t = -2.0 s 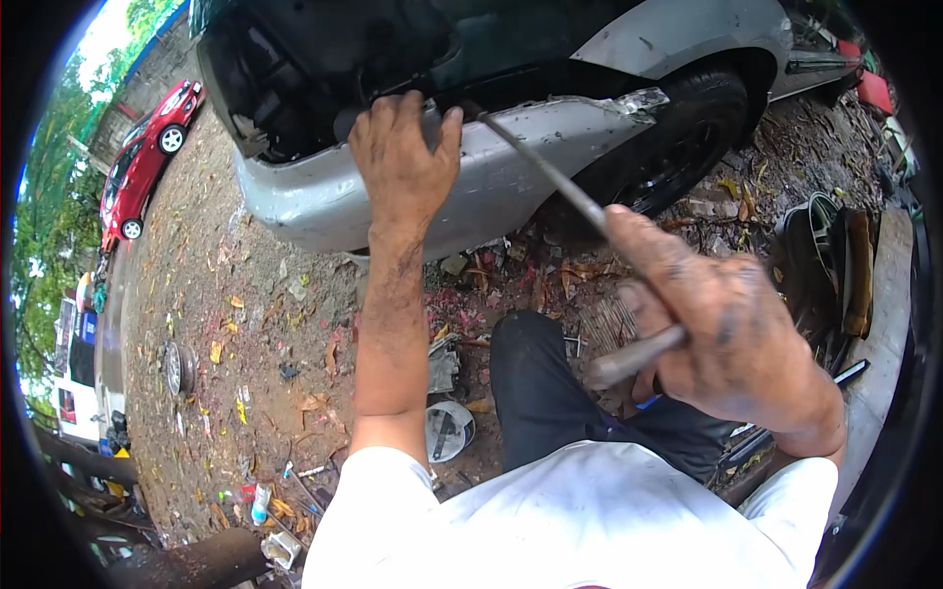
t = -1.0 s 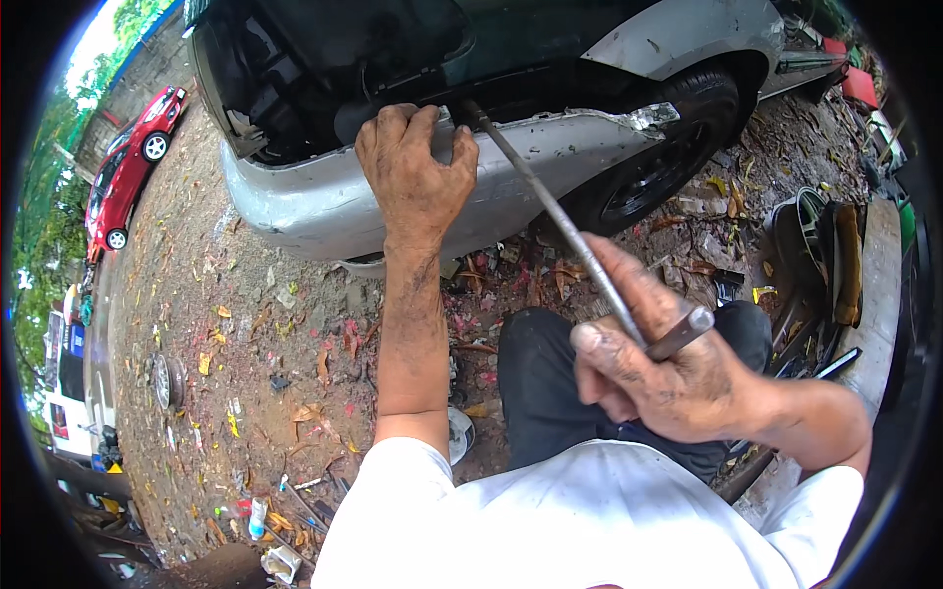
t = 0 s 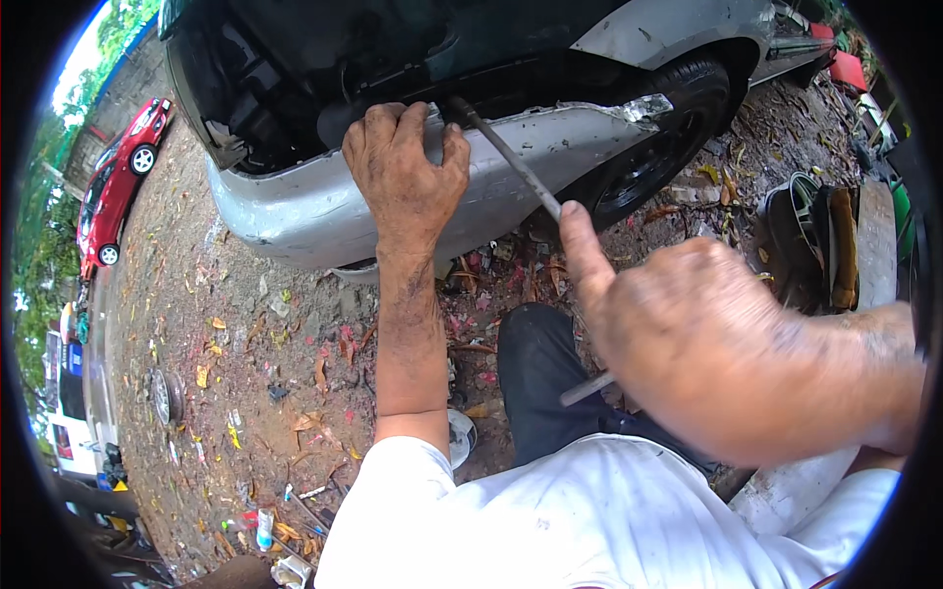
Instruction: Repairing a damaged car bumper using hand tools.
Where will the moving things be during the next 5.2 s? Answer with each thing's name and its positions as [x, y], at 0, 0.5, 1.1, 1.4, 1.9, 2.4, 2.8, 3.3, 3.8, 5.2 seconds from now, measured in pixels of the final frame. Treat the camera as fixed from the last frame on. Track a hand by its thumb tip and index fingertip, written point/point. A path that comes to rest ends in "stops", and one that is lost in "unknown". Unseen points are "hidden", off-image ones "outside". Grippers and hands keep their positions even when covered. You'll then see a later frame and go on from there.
metal T-handle socket wrench: [553, 206] [549, 243] [510, 195] [527, 238] [498, 242] [458, 266] [472, 259] [457, 268] [456, 253] [415, 266]
left hand: [442, 135]/[419, 111] [433, 140]/[409, 118] [679, 384]/[680, 276] [568, 379]/[472, 304] [605, 382]/[549, 372] [416, 494]/[407, 420] [557, 418]/[484, 438] [489, 468]/[461, 445] [491, 444]/[404, 431] [477, 455]/[424, 460]
right hand: [617, 351]/[542, 228] [581, 309]/[537, 188] [493, 203]/[477, 223] [470, 218]/[462, 228] [452, 224]/[446, 228] [430, 221]/[423, 222] [430, 227]/[426, 223] [427, 218]/[423, 214] [418, 224]/[415, 222] [482, 138]/[446, 136]

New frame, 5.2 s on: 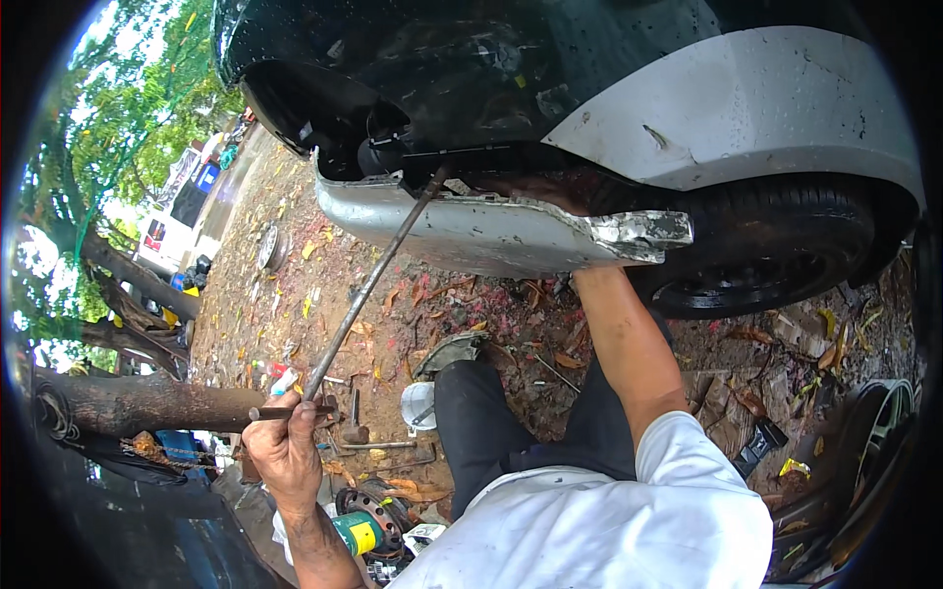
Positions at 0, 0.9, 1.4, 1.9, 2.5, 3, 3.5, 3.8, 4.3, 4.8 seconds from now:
metal T-handle socket wrench: [365, 287] [364, 284] [359, 287] [362, 299] [357, 296] [362, 297] [356, 298] [361, 297] [355, 303] [354, 303]
left hand: [301, 406]/[297, 391] [300, 403]/[300, 402] [295, 405]/[295, 401] [286, 422]/[299, 401] [302, 438]/[276, 404] [324, 413]/[305, 388] [279, 412]/[263, 379] [303, 431]/[290, 411] [266, 395]/[282, 378] [270, 381]/[279, 366]
right hand: [515, 190]/[492, 173] [497, 157]/[460, 147] [492, 146]/[454, 147] unknown

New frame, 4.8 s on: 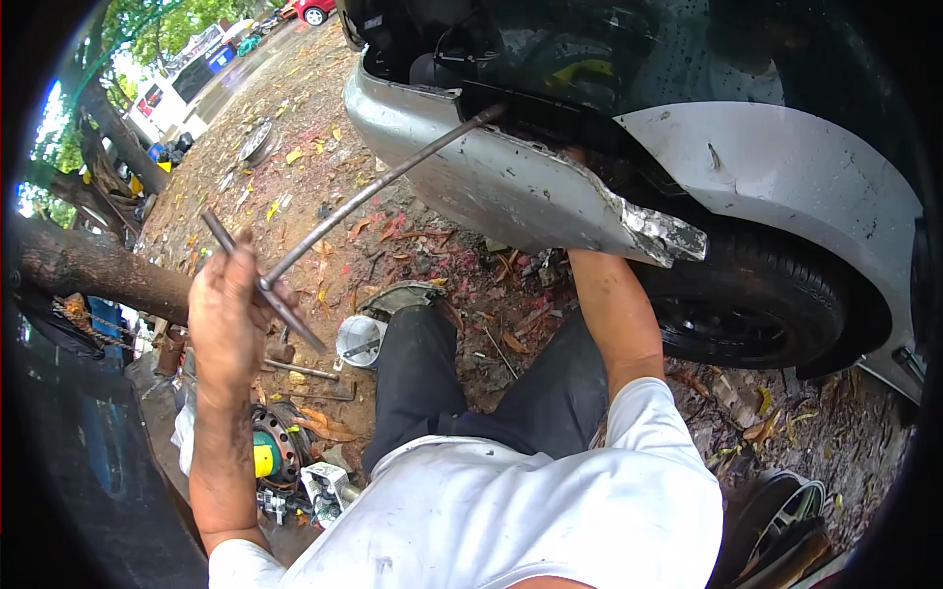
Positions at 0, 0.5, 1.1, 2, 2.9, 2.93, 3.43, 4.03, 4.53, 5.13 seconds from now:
metal T-handle socket wrench: [361, 197] [356, 194] [357, 191] [347, 189] [342, 174] [343, 174] [340, 179] [338, 162] [332, 178] [336, 177]
left hand: [241, 249]/[253, 239] [274, 298]/[251, 266] [267, 281]/[234, 235] [215, 245]/[242, 230] [244, 250]/[218, 237] [241, 242]/[222, 244] [212, 243]/[241, 206] [256, 209]/[253, 162] [266, 216]/[270, 180] [320, 195]/[279, 159]
right hand: [527, 140]/[511, 134] [535, 150]/[521, 144] [543, 156]/[532, 150] [569, 159]/[554, 153] [593, 167]/[578, 158] [594, 167]/[578, 158] [589, 166]/[574, 157] [624, 204]/[603, 189] [424, 183]/[435, 136] [403, 171]/[389, 134]

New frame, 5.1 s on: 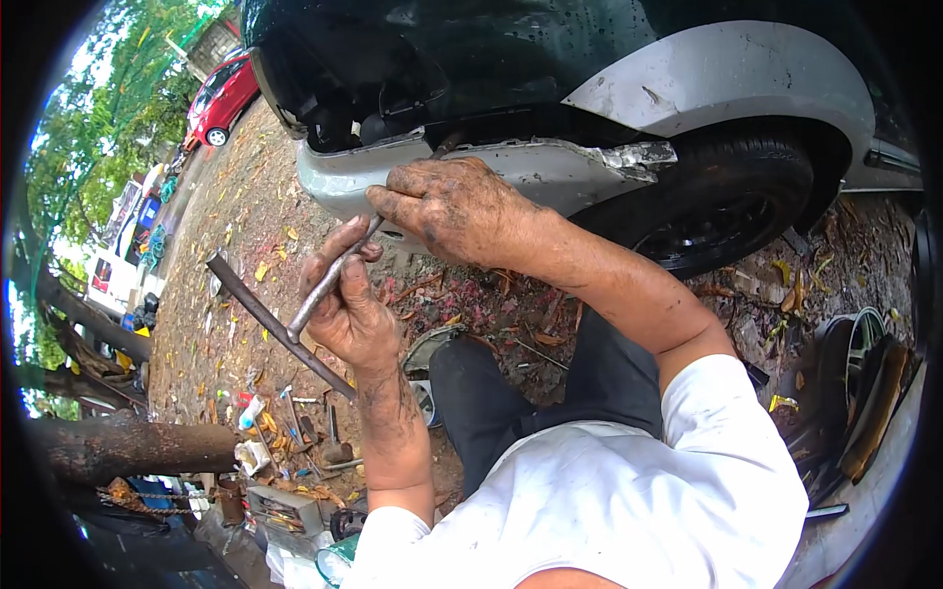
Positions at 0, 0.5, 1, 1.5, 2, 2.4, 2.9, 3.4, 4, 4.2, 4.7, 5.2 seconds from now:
metal T-handle socket wrench: [355, 247] [355, 248] [363, 220] [368, 227] [341, 218] [343, 213] [339, 211] [336, 227] [347, 248] [346, 256] [209, 300] [303, 368]
left hand: [349, 269]/[303, 247] [344, 265]/[315, 259] [350, 253]/[315, 221] [362, 249]/[317, 228] [337, 225]/[314, 219] [331, 223]/[306, 208] [328, 224]/[295, 206] [340, 226]/[321, 226] [351, 254]/[327, 258] [344, 261]/[326, 261] [168, 376]/[180, 349] [266, 394]/[267, 387]
right hand: [405, 221]/[382, 193] [401, 223]/[381, 201] [398, 211]/[379, 194] [406, 219]/[378, 187] [395, 212]/[365, 171] [389, 207]/[368, 161] [425, 195]/[404, 158] [484, 161]/[480, 131] [488, 157]/[482, 123] [490, 151]/[482, 126] [478, 141]/[471, 123] [507, 260]/[489, 242]

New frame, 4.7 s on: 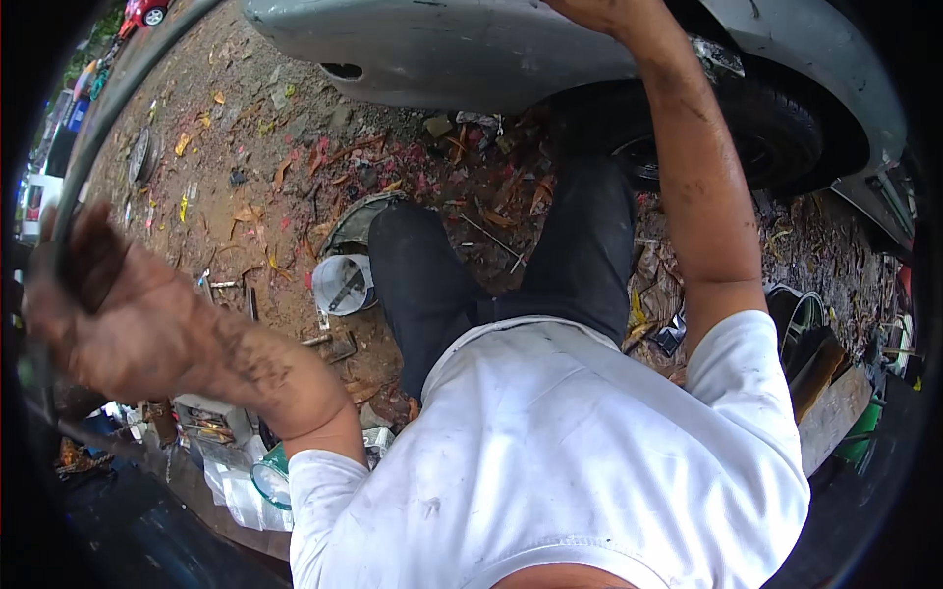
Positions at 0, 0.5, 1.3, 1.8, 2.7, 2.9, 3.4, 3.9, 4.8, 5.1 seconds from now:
metal T-handle socket wrench: [85, 155] [217, 243] [421, 275] [441, 305] [420, 311] [409, 313] hidden hidden hidden hidden
left hand: [36, 304]/[45, 251] [172, 287]/[174, 276] [440, 280]/[432, 277] [449, 305]/[447, 295] [425, 311]/[420, 303] [410, 312]/[410, 309] [371, 365]/[396, 359] [447, 234]/[421, 195] [532, 9]/outside outside
right hand: outside [523, 108]/[506, 79] [523, 141]/[525, 139] [565, 120]/[570, 119] [507, 134]/[510, 135] [380, 257]/[375, 254] [378, 257]/[379, 247] [570, 269]/[566, 233] [590, 52]/[611, 25] [579, 56]/[604, 26]

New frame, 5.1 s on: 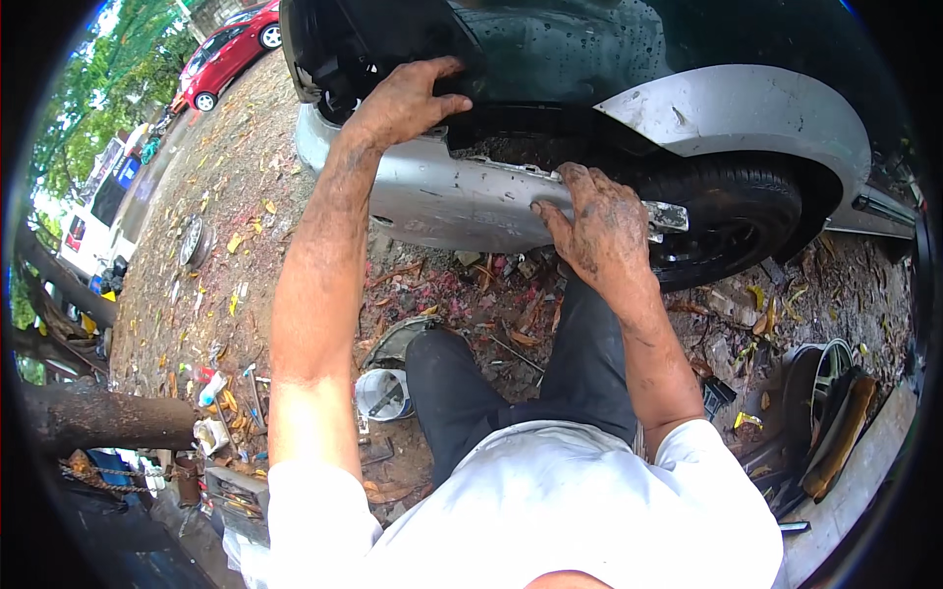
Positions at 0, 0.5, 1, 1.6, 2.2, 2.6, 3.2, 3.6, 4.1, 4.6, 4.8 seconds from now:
left hand: [462, 100]/[451, 65] [471, 104]/[448, 66] [452, 91]/[456, 68] [465, 80]/[489, 45] [467, 83]/[503, 49] [476, 82]/[502, 44] [455, 91]/[478, 59] [472, 105]/[466, 71] [394, 375]/[378, 363] [420, 455]/[419, 453] [388, 436]/[382, 431]
right hand: [549, 204]/[565, 173] [553, 202]/[569, 167] [552, 202]/[571, 167] [559, 200]/[581, 162] [568, 201]/[591, 159] [576, 205]/[602, 164] [570, 203]/[596, 162] [561, 207]/[587, 163] [593, 143]/[616, 100] [598, 135]/[593, 94] [515, 301]/[510, 279]

